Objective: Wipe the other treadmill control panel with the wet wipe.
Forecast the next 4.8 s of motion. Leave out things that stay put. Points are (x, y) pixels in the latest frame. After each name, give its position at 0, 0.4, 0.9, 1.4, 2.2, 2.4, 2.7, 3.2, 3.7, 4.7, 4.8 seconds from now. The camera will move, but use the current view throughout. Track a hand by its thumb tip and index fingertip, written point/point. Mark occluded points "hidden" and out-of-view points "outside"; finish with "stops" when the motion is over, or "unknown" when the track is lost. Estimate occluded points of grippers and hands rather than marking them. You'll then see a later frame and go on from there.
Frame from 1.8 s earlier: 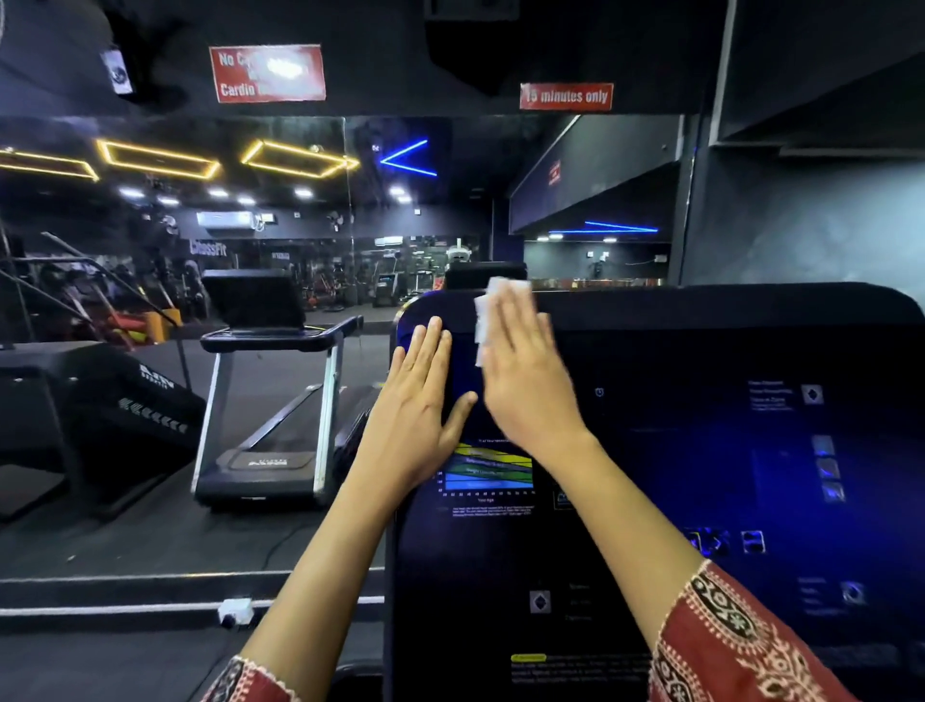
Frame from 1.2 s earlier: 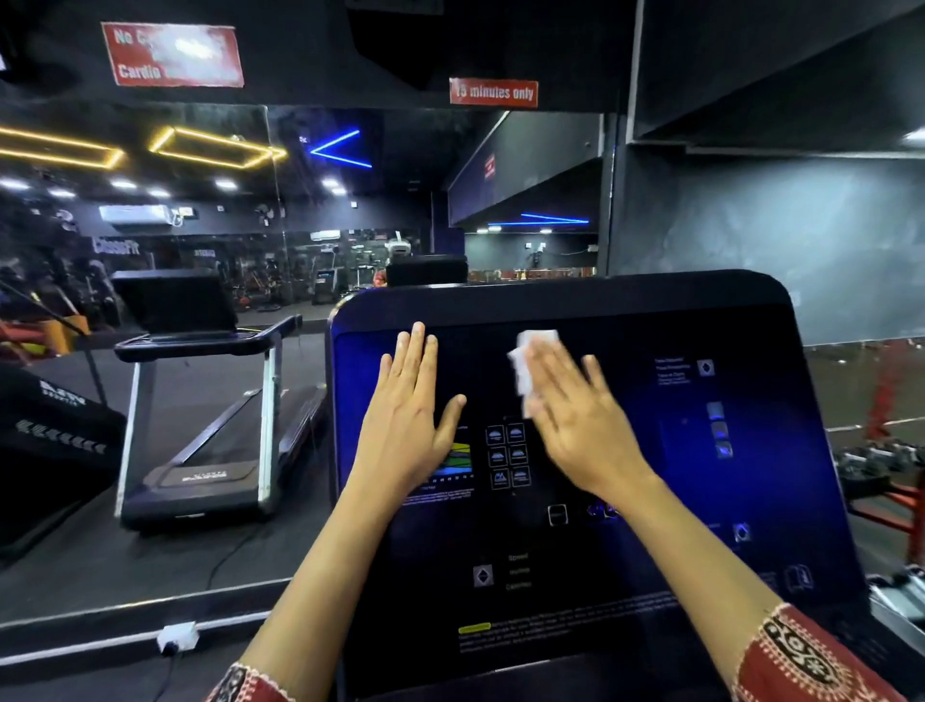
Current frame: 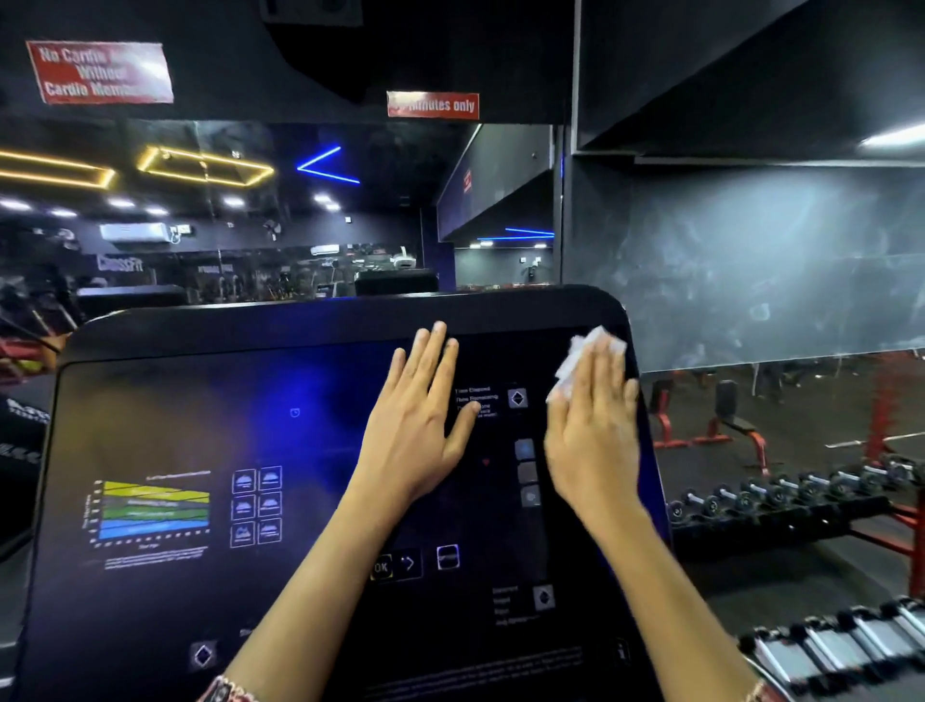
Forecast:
white wet wipe: (587, 358) (600, 375) (551, 412) (542, 467) (507, 408) (354, 483) (410, 381) (325, 382) (190, 359) (105, 383) (97, 405)
left hand: (474, 400)/(445, 345) (493, 414)/(461, 356) (491, 461)/(462, 398) (488, 464)/(461, 405) (336, 482)/(311, 422) (314, 494)/(292, 431) (263, 492)/(235, 428) (145, 507)/(113, 444) (81, 514)/(49, 448) (59, 549)/(39, 484) (42, 558)/(32, 500)
right hand: (547, 393)/(572, 343) (564, 416)/(588, 366) (540, 453)/(550, 396) (552, 522)/(552, 464) (467, 447)/(496, 395) (371, 529)/(373, 458) (382, 422)/(420, 368) (277, 426)/(318, 368) (174, 404)/(200, 345) (81, 412)/(116, 359) (82, 462)/(99, 407)

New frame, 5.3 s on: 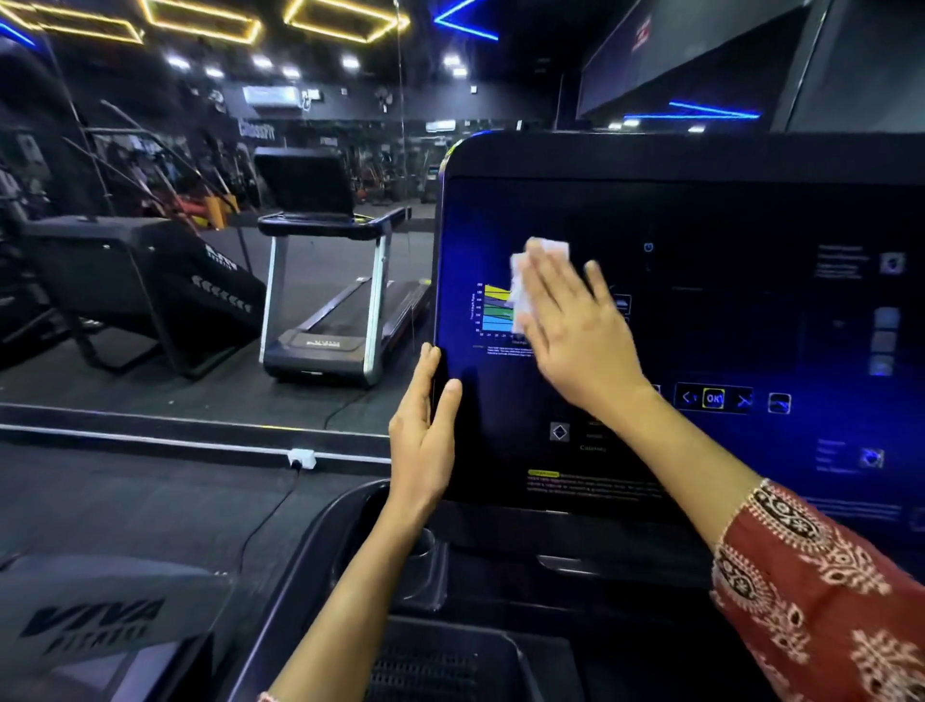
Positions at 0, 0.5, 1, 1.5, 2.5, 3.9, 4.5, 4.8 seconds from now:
white wet wipe: (535, 279) (653, 350) (627, 473) (622, 444) (725, 361) (793, 283) (828, 243) (842, 246)
left hand: (456, 383)/(435, 349) (519, 447)/(501, 386) (554, 457)/(537, 397) (558, 456)/(540, 394) (660, 377)/(633, 314) (767, 353)/(733, 288) (766, 357)/(733, 289) (758, 362)/(724, 296)
right hand: (532, 312)/(533, 255) (633, 400)/(647, 344) (625, 516)/(620, 450) (615, 472)/(619, 416) (719, 403)/(737, 347) (816, 310)/(818, 254) (811, 280)/(819, 219) (830, 285)/(841, 227)

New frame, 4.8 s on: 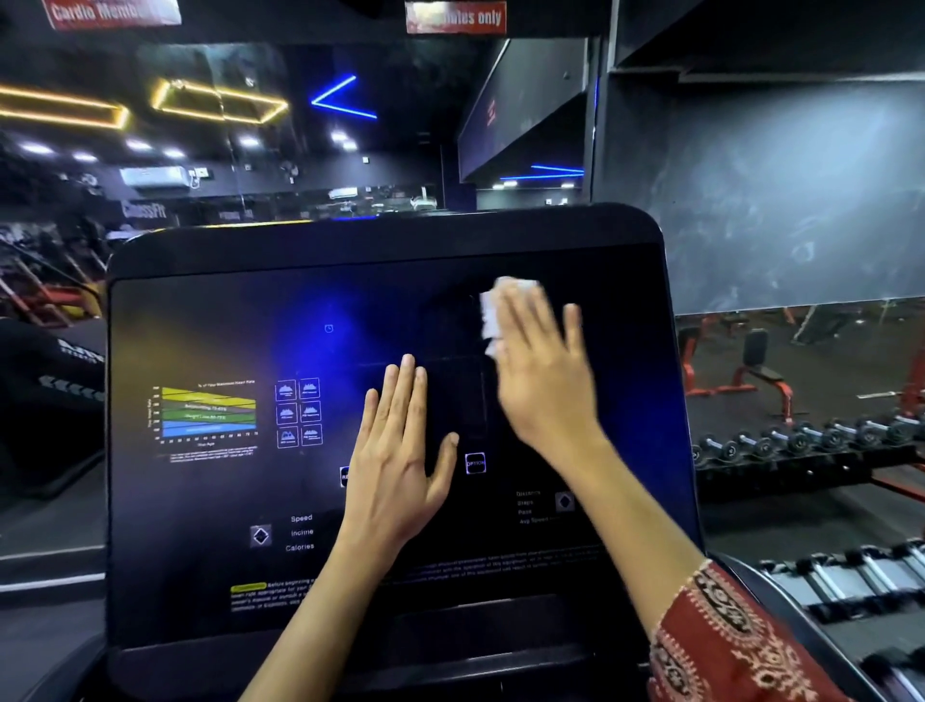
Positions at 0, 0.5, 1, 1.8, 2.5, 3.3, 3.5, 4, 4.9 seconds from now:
white wet wipe: (504, 308) (566, 391) (644, 500) (637, 552) (397, 510) (356, 555) (312, 479) (197, 515) (318, 647)
left hand: (448, 427)/(412, 366) (514, 450)/(485, 386) (557, 508)/(535, 439) (472, 582)/(455, 506) (376, 571)/(344, 499) (263, 618)/(227, 544) (218, 620)/(181, 549) (154, 654)/(103, 587) (166, 681)/(130, 613)
right hand: (502, 344)/(503, 291) (572, 414)/(580, 360) (624, 528)/(659, 472) (611, 583)/(650, 527) (414, 565)/(400, 502) (363, 580)/(359, 514) (276, 535)/(291, 469) (202, 562)/(196, 494) (334, 692)/(316, 628)

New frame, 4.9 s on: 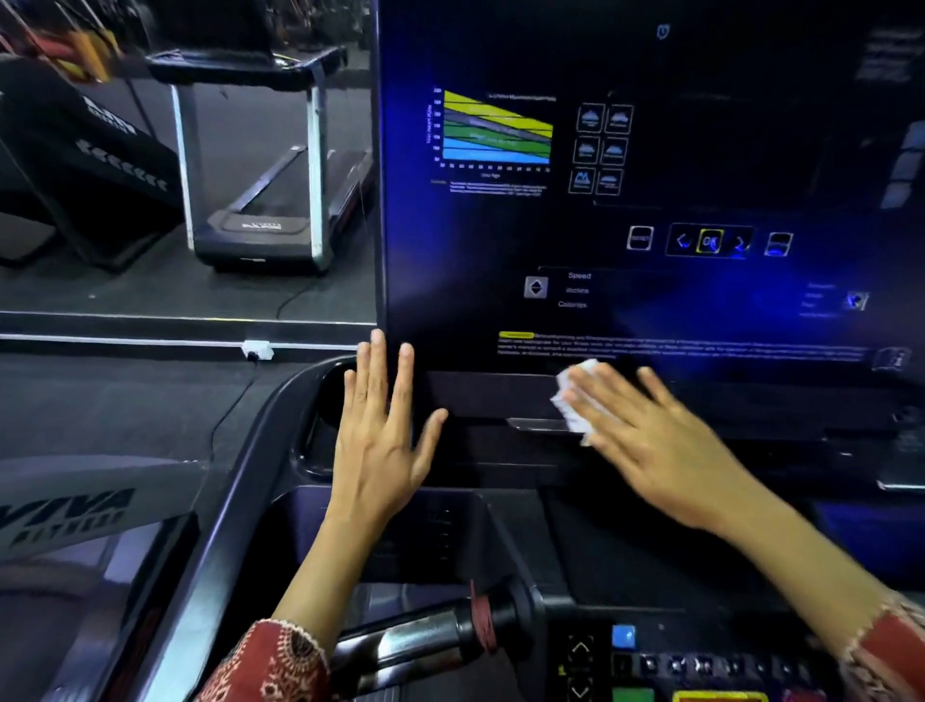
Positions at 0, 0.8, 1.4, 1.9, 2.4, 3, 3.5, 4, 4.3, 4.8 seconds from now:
white wet wipe: (578, 395) (688, 349) (714, 306) (610, 418) (680, 432) (855, 409) (873, 388) (853, 390) (860, 385) (729, 385)
left hand: (436, 401)/(398, 342) (615, 380)/(610, 328) (632, 385)/(627, 336) (553, 435)/(543, 411) (572, 435)/(562, 417) (745, 433)/(745, 390) (806, 428)/(808, 380) (805, 427)/(808, 379) (759, 432)/(762, 386) (611, 428)/(615, 377)
right hand: (599, 429)/(573, 380) (693, 376)/(688, 322) (738, 349)/(743, 296) (653, 444)/(605, 412) (727, 466)/(669, 422) (854, 459)/(830, 386) (872, 424)/(873, 362) (858, 417)/(870, 364) (845, 421)/(868, 364) (761, 414)/(709, 374)

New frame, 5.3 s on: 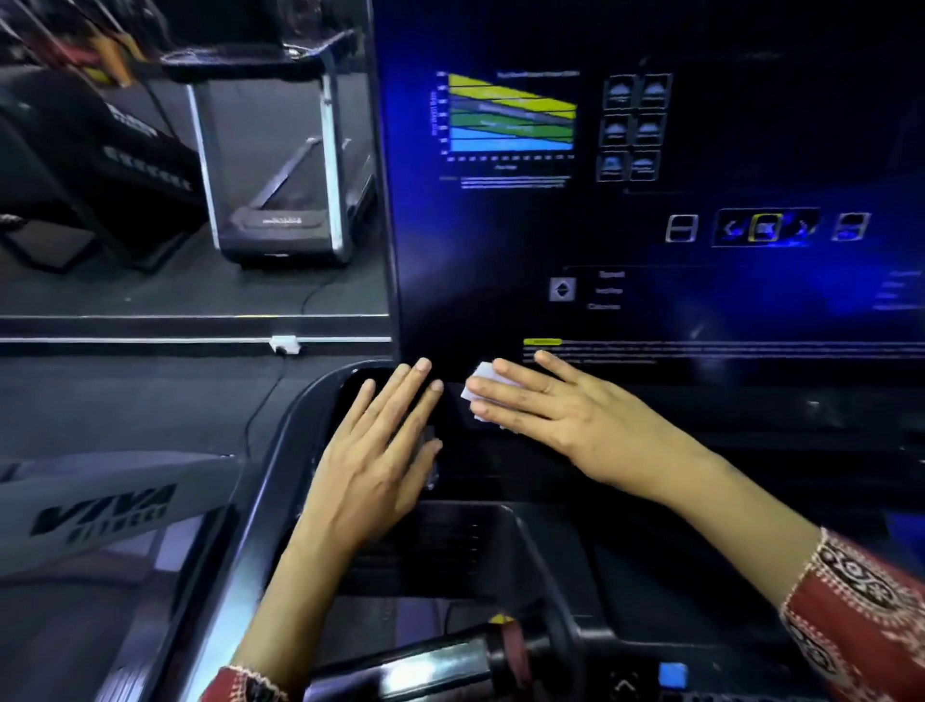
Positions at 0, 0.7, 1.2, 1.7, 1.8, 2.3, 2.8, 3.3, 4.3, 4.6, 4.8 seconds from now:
white wet wipe: (488, 389) (453, 359) (559, 420) (812, 426) (911, 425) outside outside outside (872, 392) outside (856, 592)
left hand: (434, 431)/(431, 375) (410, 450)/(410, 395) (487, 476)/(498, 422) (753, 476)/(760, 408) (812, 473)/(816, 405) (880, 449)/(890, 386) (882, 447)/(891, 388) (882, 447)/(891, 388) (842, 466)/(851, 407) (807, 495)/(780, 431) (811, 568)/(732, 519)
right hand: (544, 410)/(475, 389) (468, 389)/(437, 336) (607, 458)/(549, 407) (840, 461)/(830, 403) (907, 455)/(914, 391) outside outside outside (912, 445)/(883, 397) outside (896, 608)/(824, 563)

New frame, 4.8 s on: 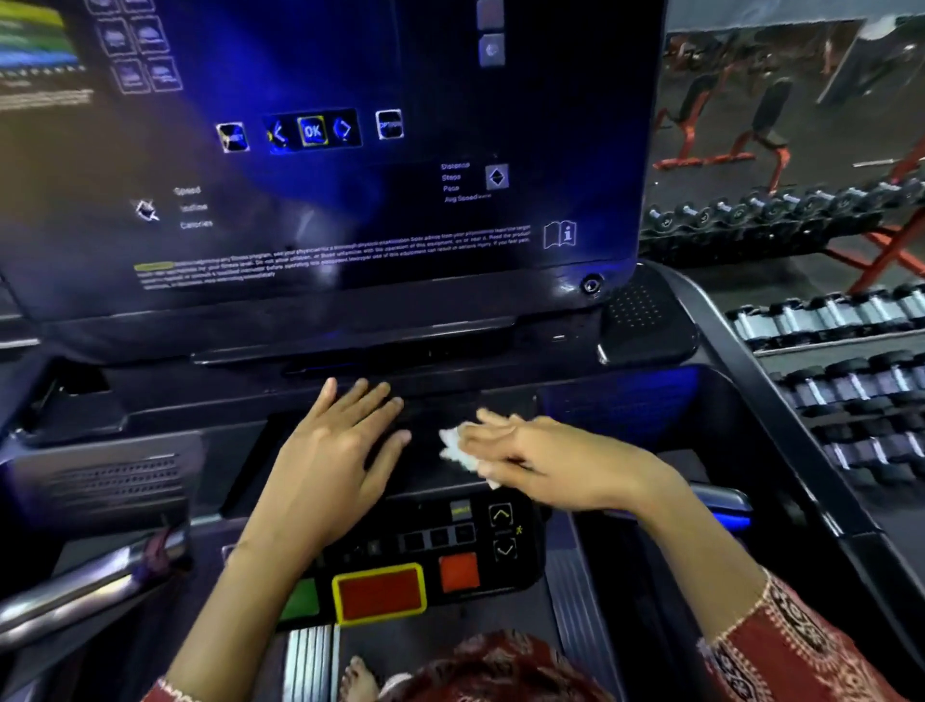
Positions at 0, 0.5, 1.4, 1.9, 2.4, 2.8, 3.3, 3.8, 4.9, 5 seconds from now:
white wet wipe: (462, 449) (446, 433) (303, 442) (319, 483) (445, 512) (426, 532) (387, 502) (102, 457) (114, 409) (149, 399)
left hand: (410, 434)/(391, 409) (342, 476)/(351, 426) (170, 519)/(238, 433) (209, 510)/(244, 470) (259, 569)/(236, 491) (286, 629)/(272, 549) (227, 624)/(221, 556) (10, 513)/(22, 476) (82, 461)/(100, 414) (93, 458)/(114, 414)
right hand: (480, 455)/(452, 432) (429, 443)/(426, 426) (295, 447)/(303, 421) (308, 526)/(330, 466) (419, 555)/(451, 496) (425, 580)/(424, 521) (385, 556)/(359, 504) (157, 460)/(96, 453) (168, 426)/(117, 394) (186, 424)/(150, 382)

